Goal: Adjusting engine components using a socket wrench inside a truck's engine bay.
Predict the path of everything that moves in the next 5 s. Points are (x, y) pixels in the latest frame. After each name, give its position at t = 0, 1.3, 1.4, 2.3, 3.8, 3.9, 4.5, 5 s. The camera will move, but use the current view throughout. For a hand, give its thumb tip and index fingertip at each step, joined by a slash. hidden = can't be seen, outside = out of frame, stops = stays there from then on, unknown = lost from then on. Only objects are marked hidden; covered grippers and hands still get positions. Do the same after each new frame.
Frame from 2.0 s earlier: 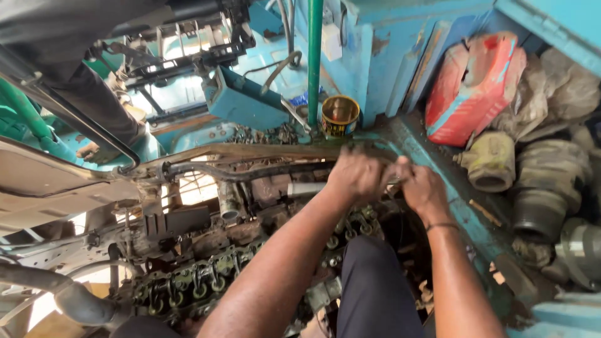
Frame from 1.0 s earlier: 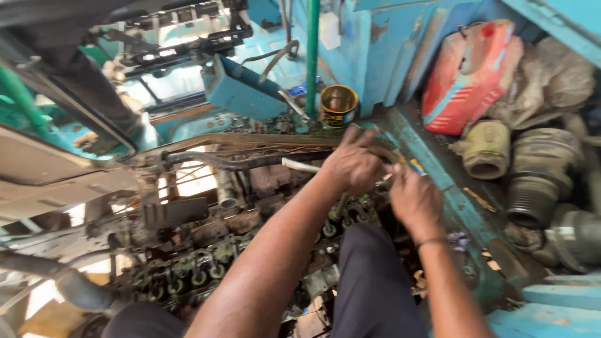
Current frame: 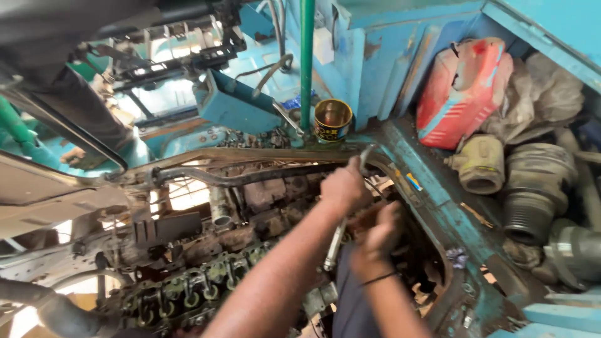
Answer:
steel T-handle socket wrench: (344, 211) (348, 191) (338, 190) (344, 184) (277, 206) (289, 207) (281, 214) (304, 222)
left hand: (367, 188)/(357, 162) (362, 191)/(352, 170) (324, 176)/(308, 167) (286, 139)/(305, 149) (282, 224)/(276, 203) (293, 225)/(287, 206) (310, 232)/(313, 213) (313, 235)/(305, 220)
right hand: (389, 198)/(372, 203) (384, 187)/(396, 194) (379, 187)/(384, 200) (366, 205)/(364, 215) (269, 230)/(278, 203) (289, 232)/(296, 212) (285, 237)/(280, 221) (321, 270)/(311, 280)

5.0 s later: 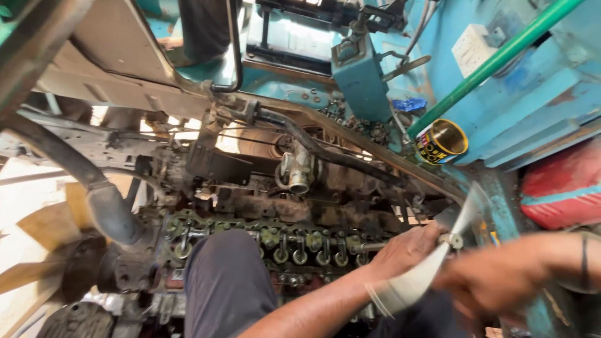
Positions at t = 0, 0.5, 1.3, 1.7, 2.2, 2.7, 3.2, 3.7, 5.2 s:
steel T-handle socket wrench: (453, 241) (428, 230) (464, 243) (462, 236) (457, 232) (455, 234) (457, 240) (463, 242) (447, 238)
left hand: (443, 257)/(445, 238) (443, 252)/(440, 231) (462, 263)/(468, 244) (451, 243)/(457, 224) (452, 250)/(460, 234) (460, 248)/(461, 233) (452, 252)/(457, 237) (452, 254)/(447, 227) (443, 258)/(439, 238)
right hand: (487, 308)/(441, 306) (474, 263)/(428, 262) (481, 273)/(454, 260) (471, 240)/(451, 234) (514, 257)/(522, 259) (504, 269)/(490, 270) (508, 257)/(509, 255) (495, 284)/(492, 287) (450, 255)/(452, 223)

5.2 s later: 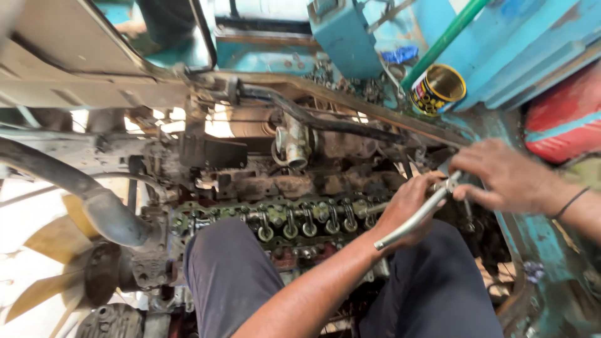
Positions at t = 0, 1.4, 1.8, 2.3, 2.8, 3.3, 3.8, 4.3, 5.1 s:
steel T-handle socket wrench: (447, 187) (445, 190) (448, 181) (445, 165) (442, 178) (452, 177) (437, 168) (398, 180) (389, 150)
left hand: (445, 208)/(439, 188) (463, 169)/(442, 162) (448, 231)/(434, 183) (396, 163)/(387, 153) (411, 168)/(414, 113) (405, 133)/(370, 104) (399, 117)/(392, 114) (339, 154)/(339, 143) (387, 172)/(385, 164)
right hand: (451, 204)/(451, 172) (475, 145)/(475, 117) (452, 156)/(457, 132) (487, 177)/(506, 175) (472, 199)/(466, 221) (498, 218)/(497, 236) (429, 179)/(444, 159) (394, 186)/(396, 176) (370, 167)/(391, 153)

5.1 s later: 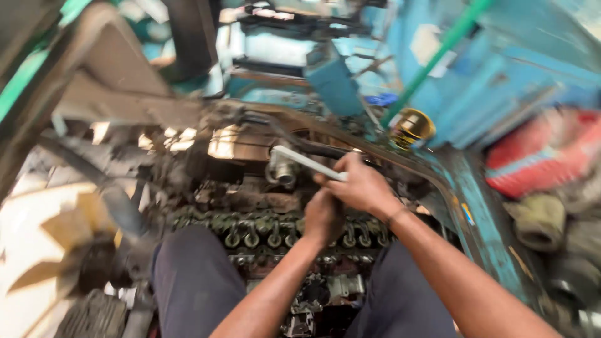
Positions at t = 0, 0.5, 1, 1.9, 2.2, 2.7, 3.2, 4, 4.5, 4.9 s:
steel T-handle socket wrench: (340, 177) (334, 210) (348, 208) (352, 199) (354, 206) (347, 195) (356, 200) (362, 204) stops
left hand: (340, 197)/(339, 190) (347, 216)/(338, 202) (352, 221)/(344, 210) (348, 213)/(350, 197) (355, 218)/(355, 202) (351, 211)/(347, 197) (354, 212)/(352, 196) (353, 219)/(353, 198) stops
right hand: (320, 189)/(341, 180) (317, 231)/(332, 206) (290, 175)/(287, 150) (379, 167)/(386, 182) (361, 269)/(369, 260) (380, 267)/(362, 267) (405, 221)/(402, 218) (396, 225)/(385, 219) (377, 197)/(357, 200) (396, 204)/(376, 204)

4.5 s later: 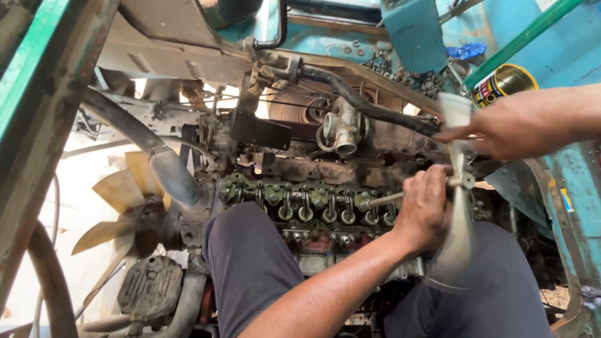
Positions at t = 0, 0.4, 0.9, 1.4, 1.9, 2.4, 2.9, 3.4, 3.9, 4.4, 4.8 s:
steel T-handle socket wrench: (463, 181) (457, 182) (456, 175) (463, 176) (465, 176) (450, 168) (460, 176) (445, 173) (430, 179) (441, 154) (467, 167)
left hand: (447, 200)/(452, 174) (448, 204)/(456, 177) (458, 198)/(460, 181) (454, 193)/(456, 178) (457, 194)/(458, 180) (451, 191)/(444, 165) (399, 180)/(406, 174) (451, 126)/(405, 121) (459, 170)/(441, 136) (442, 158)/(430, 142) (463, 164)/(453, 155)
right hand: (488, 176)/(449, 176) (509, 186)/(472, 182) (492, 219)/(467, 218) (501, 177)/(463, 171) (498, 217)/(486, 218) (461, 180)/(454, 135) (464, 195)/(497, 179) (462, 211)/(459, 234) (529, 176)/(511, 157) (457, 148)/(456, 132) (479, 180)/(487, 163)

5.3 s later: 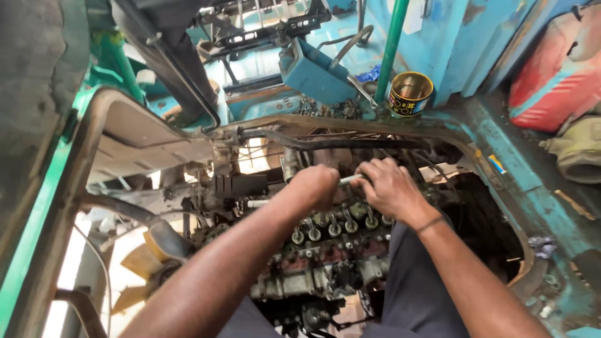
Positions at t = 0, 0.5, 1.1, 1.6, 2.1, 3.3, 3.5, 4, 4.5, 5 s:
steel T-handle socket wrench: (324, 186) (247, 187) (212, 196) (191, 202) (203, 204) (206, 202) (216, 203) (206, 211) (208, 206) (214, 206)
left hand: (335, 203)/(329, 188) (245, 203)/(241, 198) (222, 205)/(224, 194) (219, 206)/(196, 193) (220, 209)/(206, 201) (224, 207)/(211, 202) (225, 209)/(211, 203) (222, 211)/(208, 205) (215, 210)/(202, 206) (224, 210)/(207, 204)
right hand: (356, 183)/(362, 176) (273, 179)/(281, 173) (241, 180)/(246, 173) (200, 242)/(199, 234) (212, 205)/(219, 195) (217, 213)/(229, 210) (216, 203)/(227, 209) (193, 206)/(198, 200) (222, 201)/(226, 197) (227, 219)/(233, 218)

